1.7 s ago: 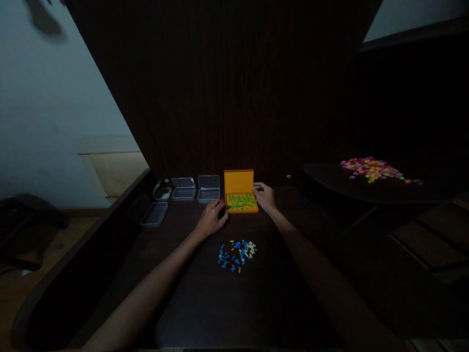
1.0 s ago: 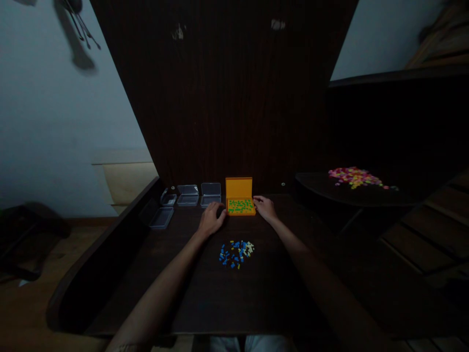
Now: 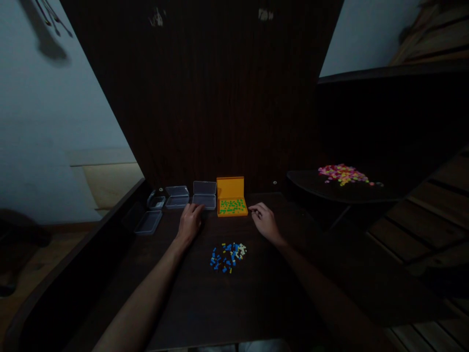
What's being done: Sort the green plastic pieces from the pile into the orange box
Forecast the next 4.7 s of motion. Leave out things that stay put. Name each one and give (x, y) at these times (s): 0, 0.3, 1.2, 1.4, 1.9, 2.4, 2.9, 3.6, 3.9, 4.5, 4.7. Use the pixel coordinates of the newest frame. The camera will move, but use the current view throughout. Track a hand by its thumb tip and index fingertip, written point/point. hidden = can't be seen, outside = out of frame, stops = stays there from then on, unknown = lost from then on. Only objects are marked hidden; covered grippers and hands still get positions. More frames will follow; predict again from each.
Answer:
clear plastic hinged box: (204, 197) (209, 199) (234, 209) (232, 210) (227, 215) (226, 215) (227, 221) stops
left hand: (195, 215)/(206, 208) (197, 217)/(209, 208) (219, 225)/(226, 217) (217, 221)/(213, 205) (219, 226)/(213, 204) (221, 232)/(214, 206) (221, 238)/(218, 212) (221, 236)/(218, 212) stops
right hand: (254, 212)/(247, 211) (242, 221)/(237, 210) (235, 228)/(240, 206) (235, 229)/(239, 208) (235, 231)/(234, 213) (236, 230)/(235, 211) (237, 233)/(235, 216) (221, 248)/(218, 245) (221, 248)/(218, 246) (219, 251)/(219, 249) (218, 249)/(220, 250)

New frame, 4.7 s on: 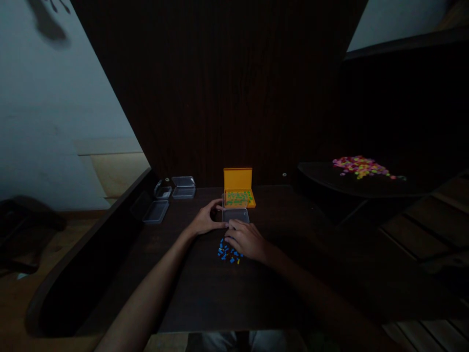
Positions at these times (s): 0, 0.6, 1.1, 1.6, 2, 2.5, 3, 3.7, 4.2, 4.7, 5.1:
right hand: (226, 240)/(227, 240) (229, 232)/(230, 233) (241, 215)/(242, 216) (244, 217)/(241, 215) (243, 215)/(242, 216) (243, 217)/(241, 216) (243, 215)/(241, 216) (245, 215)/(243, 217) (245, 214)/(243, 216) (242, 212)/(241, 214) (243, 211)/(239, 211)

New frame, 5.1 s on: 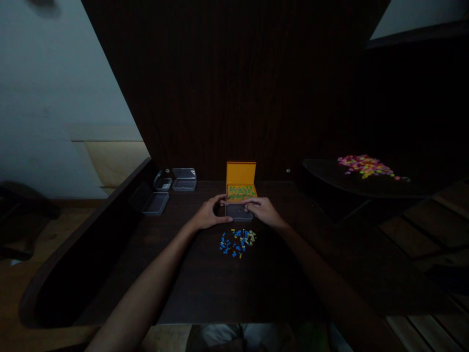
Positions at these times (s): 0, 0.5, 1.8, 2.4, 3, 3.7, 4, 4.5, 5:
right hand: (245, 206)/(241, 206) (244, 209)/(240, 211) (243, 211)/(240, 208) (245, 212)/(239, 209) (243, 211)/(237, 208) (253, 209)/(243, 208) (251, 211)/(242, 209) (240, 229)/(236, 232) (241, 231)/(235, 232)

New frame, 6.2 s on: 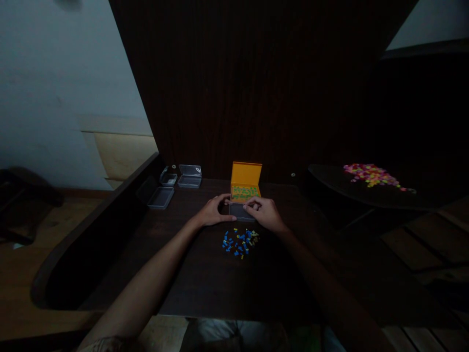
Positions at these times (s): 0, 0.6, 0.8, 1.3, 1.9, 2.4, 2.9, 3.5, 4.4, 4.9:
right hand: (246, 206)/(245, 207) (243, 211)/(239, 210) (243, 211)/(240, 209) (242, 211)/(237, 210) (240, 210)/(236, 210) (242, 210)/(236, 208) (246, 211)/(237, 212) (235, 237)/(228, 239) (247, 209)/(245, 210) (244, 208)/(242, 207)

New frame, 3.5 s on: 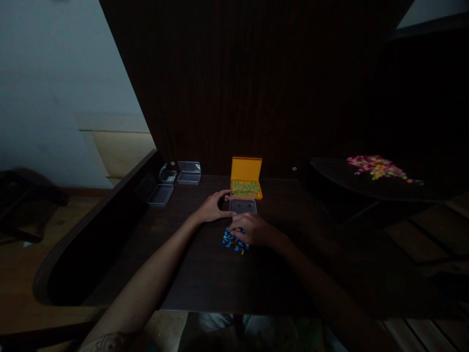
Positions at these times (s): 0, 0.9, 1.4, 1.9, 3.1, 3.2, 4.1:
right hand: (235, 232)/(229, 235) (247, 205)/(245, 205) (245, 204)/(243, 202) (247, 205)/(241, 203) (254, 203)/(244, 201) (254, 202)/(244, 201) (242, 226)/(240, 227)

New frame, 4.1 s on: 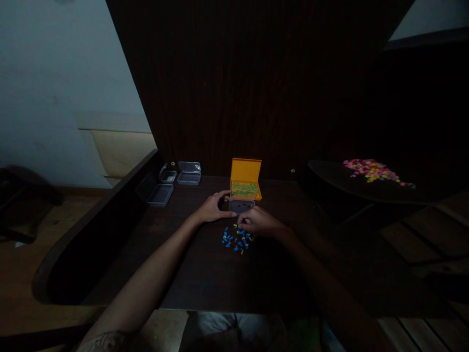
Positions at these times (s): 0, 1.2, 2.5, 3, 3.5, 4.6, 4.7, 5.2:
right hand: (242, 226)/(239, 228) (253, 203)/(248, 204) (248, 207)/(244, 205) stops

